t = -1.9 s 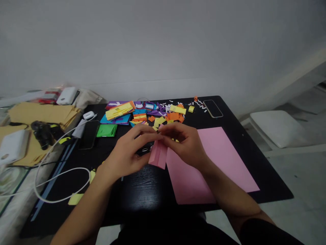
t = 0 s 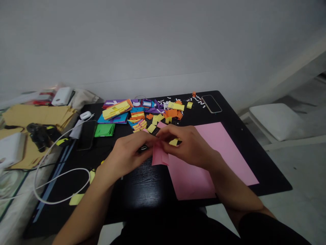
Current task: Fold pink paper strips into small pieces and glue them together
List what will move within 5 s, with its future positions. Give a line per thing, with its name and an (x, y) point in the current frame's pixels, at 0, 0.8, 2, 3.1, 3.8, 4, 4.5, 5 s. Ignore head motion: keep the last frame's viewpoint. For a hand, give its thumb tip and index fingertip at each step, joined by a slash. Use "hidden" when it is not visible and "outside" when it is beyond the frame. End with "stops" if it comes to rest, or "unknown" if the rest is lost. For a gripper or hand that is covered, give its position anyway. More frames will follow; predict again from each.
folded pink paper piece: (160, 154) (162, 151) (154, 159) (149, 160) (152, 159) (150, 161) (152, 157) (153, 163)
left hand: (152, 145)/(159, 144) (148, 146)/(154, 143) (147, 148)/(150, 147) (148, 142)/(152, 146) (148, 141)/(150, 143) (148, 142)/(147, 143) (150, 145)/(149, 144) (153, 150)/(150, 153)
right hand: (161, 144)/(156, 139) (162, 142)/(156, 147) (162, 149)/(159, 160) (154, 141)/(152, 139) (155, 142)/(149, 140) (159, 148)/(149, 141) (159, 148)/(154, 148) (156, 152)/(154, 151)

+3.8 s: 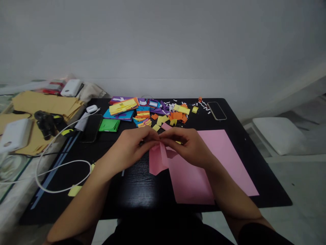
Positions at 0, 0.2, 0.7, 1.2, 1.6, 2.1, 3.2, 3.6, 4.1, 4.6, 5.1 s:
folded pink paper piece: (158, 159) (156, 160) (158, 156) (158, 162) (158, 165) (154, 168) (163, 148) (163, 130) (164, 129) (162, 130) (162, 133)
left hand: (156, 140)/(157, 142) (155, 141)/(154, 141) (157, 144)/(156, 143) (160, 149)/(156, 152) (158, 149)/(153, 155) (157, 150)/(152, 156) (155, 148)/(155, 149) (159, 139)/(157, 133) (161, 137)/(160, 128) (160, 136)/(159, 127) (159, 136)/(158, 128)
right hand: (162, 141)/(157, 139) (166, 148)/(157, 140) (165, 148)/(161, 148) (162, 151)/(161, 150) (161, 150)/(158, 151) (159, 153)/(157, 152) (164, 149)/(166, 150) (162, 142)/(167, 129) (162, 138)/(167, 125) (164, 136)/(169, 126) (166, 137)/(171, 125)

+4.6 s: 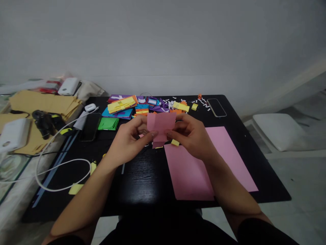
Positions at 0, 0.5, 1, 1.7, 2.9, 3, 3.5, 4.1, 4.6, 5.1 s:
folded pink paper piece: (161, 128) (160, 131) (161, 130) (162, 126) (154, 123) (153, 123) (157, 122) (161, 145) (160, 150) (159, 137)
left hand: (158, 133)/(158, 124) (157, 133)/(157, 125) (157, 132)/(156, 124) (154, 129)/(156, 116) (156, 124)/(153, 125) (156, 124)/(153, 124) (162, 136)/(158, 120) (154, 132)/(158, 131) (153, 133)/(161, 132) (158, 136)/(163, 134)
right hand: (163, 134)/(168, 123) (164, 135)/(170, 122) (164, 137)/(168, 123) (168, 126)/(168, 118) (162, 132)/(163, 130) (160, 134)/(163, 131) (162, 132)/(166, 131) (166, 130)/(166, 129) (163, 133)/(163, 133) (163, 132)/(162, 131)

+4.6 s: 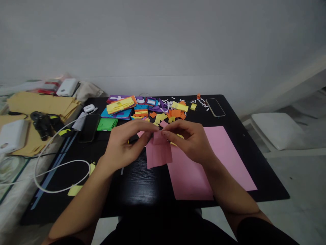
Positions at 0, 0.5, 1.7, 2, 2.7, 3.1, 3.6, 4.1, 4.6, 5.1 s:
folded pink paper piece: (159, 150) (158, 137) (159, 129) (160, 127) (158, 125) (152, 130) (146, 133) (147, 133) (150, 137) (149, 137)
left hand: (152, 133)/(159, 133) (157, 136)/(161, 135) (156, 137)/(157, 122) (154, 135)/(159, 126) (152, 130)/(156, 123) (156, 129)/(161, 125) (156, 130)/(152, 122) (156, 130)/(154, 124) (156, 133)/(158, 127) (158, 133)/(159, 127)
right hand: (162, 133)/(162, 133) (161, 132)/(160, 132) (170, 122)/(169, 118) (168, 125)/(167, 115) (166, 126)/(166, 115) (163, 129)/(159, 124) (162, 131)/(156, 126) (161, 131)/(158, 126) (162, 132)/(160, 128) (163, 133)/(157, 126)

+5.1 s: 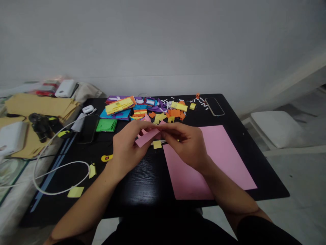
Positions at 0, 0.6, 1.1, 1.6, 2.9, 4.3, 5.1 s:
folded pink paper piece: (148, 137) (146, 137) (147, 137) (165, 141) (160, 147) (162, 145) (164, 159)
left hand: (157, 133)/(158, 127) (156, 131)/(156, 129) (157, 133)/(156, 131) (165, 148)/(165, 128) (155, 139)/(159, 134) (151, 142)/(156, 139) (151, 151)/(160, 154)
right hand: (162, 134)/(156, 126) (159, 135)/(158, 127) (159, 135)/(160, 129) (167, 128)/(164, 124) (159, 135)/(164, 127) (168, 141)/(161, 139) (169, 153)/(172, 158)

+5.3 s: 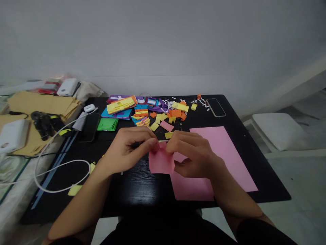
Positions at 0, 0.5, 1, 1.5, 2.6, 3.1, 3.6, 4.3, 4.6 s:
folded pink paper piece: (161, 159) (153, 164) (154, 167) (155, 169) (152, 162) (151, 161) (152, 163) stops
left hand: (154, 140)/(155, 154) (152, 150)/(159, 147) (154, 149)/(160, 150) (157, 149)/(160, 151) (158, 145)/(155, 144) (157, 145)/(154, 142) (157, 146)/(158, 148) stops
right hand: (168, 153)/(170, 161) (162, 157)/(163, 167) (167, 161)/(163, 157) (163, 149)/(161, 147) (162, 151)/(158, 151) (163, 148)/(159, 148) stops

